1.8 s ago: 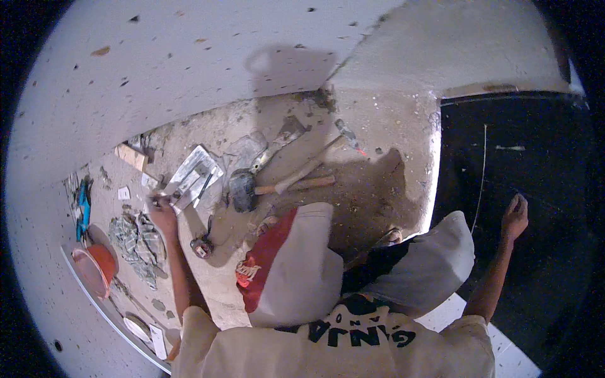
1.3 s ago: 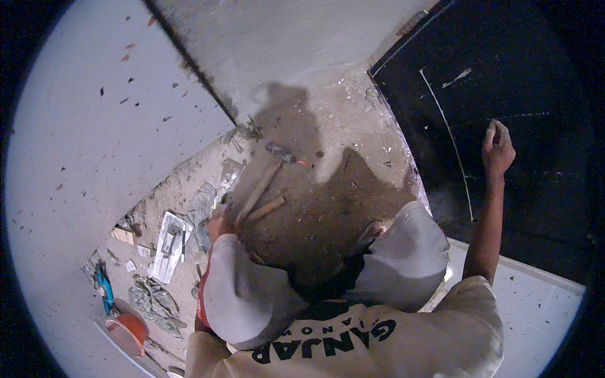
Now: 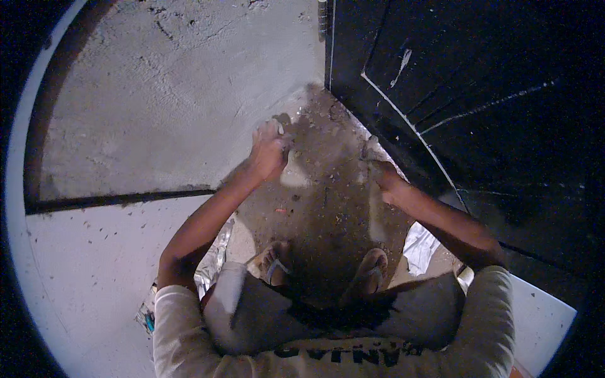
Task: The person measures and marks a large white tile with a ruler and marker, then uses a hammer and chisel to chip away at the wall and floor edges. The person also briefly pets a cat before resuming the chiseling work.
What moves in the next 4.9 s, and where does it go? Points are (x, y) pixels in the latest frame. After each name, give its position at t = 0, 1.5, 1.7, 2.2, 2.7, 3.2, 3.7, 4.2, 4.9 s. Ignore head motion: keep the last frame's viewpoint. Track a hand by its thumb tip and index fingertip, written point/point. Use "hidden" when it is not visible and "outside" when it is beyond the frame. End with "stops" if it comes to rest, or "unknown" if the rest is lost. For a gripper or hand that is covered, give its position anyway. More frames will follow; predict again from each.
wooden-handled metal hammer: (374, 184) (338, 203) (337, 203) (333, 190) (330, 178) (331, 176) (302, 165) (317, 173) (304, 166)
left hand: (284, 145)/(288, 137) (311, 109)/(308, 105) (309, 109)/(309, 103) (301, 107)/(310, 102) (312, 103)/(312, 103) (311, 108)/(313, 108) (307, 106)/(311, 107) (311, 103)/(313, 104) (314, 103)/(318, 103)
right hand: (362, 168)/(357, 165) (339, 184)/(339, 180) (339, 187)/(336, 179) (345, 168)/(341, 166) (348, 159)/(339, 153) (340, 159)/(338, 154) (333, 158)/(330, 151) (330, 154)/(323, 149) (334, 162)/(326, 154)

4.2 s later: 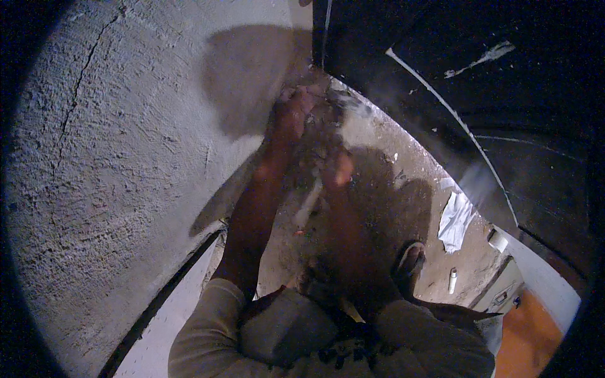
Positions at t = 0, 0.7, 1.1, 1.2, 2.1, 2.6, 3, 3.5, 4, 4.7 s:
wooden-handled metal hammer: (324, 161) (307, 155) (317, 160) (333, 166) (347, 169) (311, 156) (316, 159) (338, 163) (346, 171) (342, 169)
right hand: (341, 146)/(330, 140) (346, 151)/(333, 143) (343, 151)/(329, 143) (354, 153)/(341, 144) (345, 154)/(332, 146) (336, 150)/(323, 143) (334, 148)/(321, 141) (347, 154)/(334, 146) (352, 160)/(338, 150) (348, 158)/(335, 150)

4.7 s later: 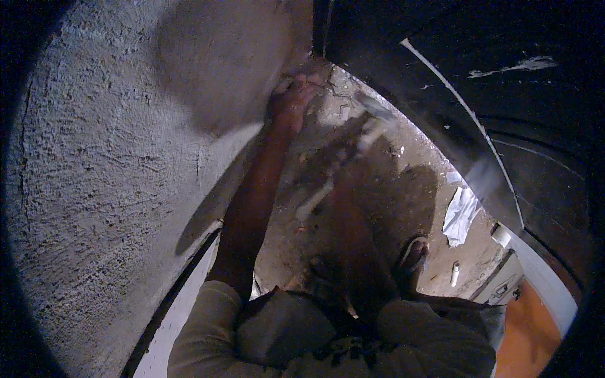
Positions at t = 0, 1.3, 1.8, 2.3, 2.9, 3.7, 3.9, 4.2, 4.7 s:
wooden-handled metal hammer: (346, 163) (321, 151) (337, 159) (351, 163) (341, 162) (344, 164) (345, 167) (350, 166) (340, 165)
right hand: (352, 152)/(338, 142) (339, 144)/(326, 137) (350, 152)/(336, 143) (351, 149)/(337, 140) (346, 147)/(333, 139) (354, 153)/(341, 147) (353, 149)/(342, 144) (353, 146)/(344, 143) (335, 150)/(333, 146)

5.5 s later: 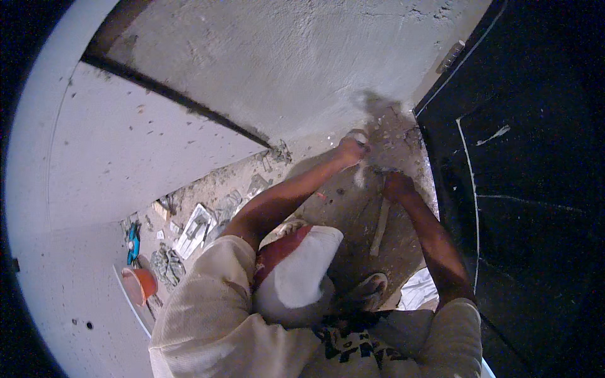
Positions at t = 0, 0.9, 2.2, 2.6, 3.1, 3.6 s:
tape measure: hidden hidden (204, 248) (244, 205) (210, 198) (58, 200)
left hand: (368, 151)/(368, 144) (226, 178)/(221, 176) (209, 252)/(208, 245) (243, 217)/(245, 189) (227, 205)/(220, 194) (68, 190)/(64, 196)
right hand: (383, 186)/(390, 180) (314, 188)/(321, 175) (289, 194)/(292, 183) (251, 194)/(255, 201) (294, 161)/(289, 164) (398, 115)/(389, 112)

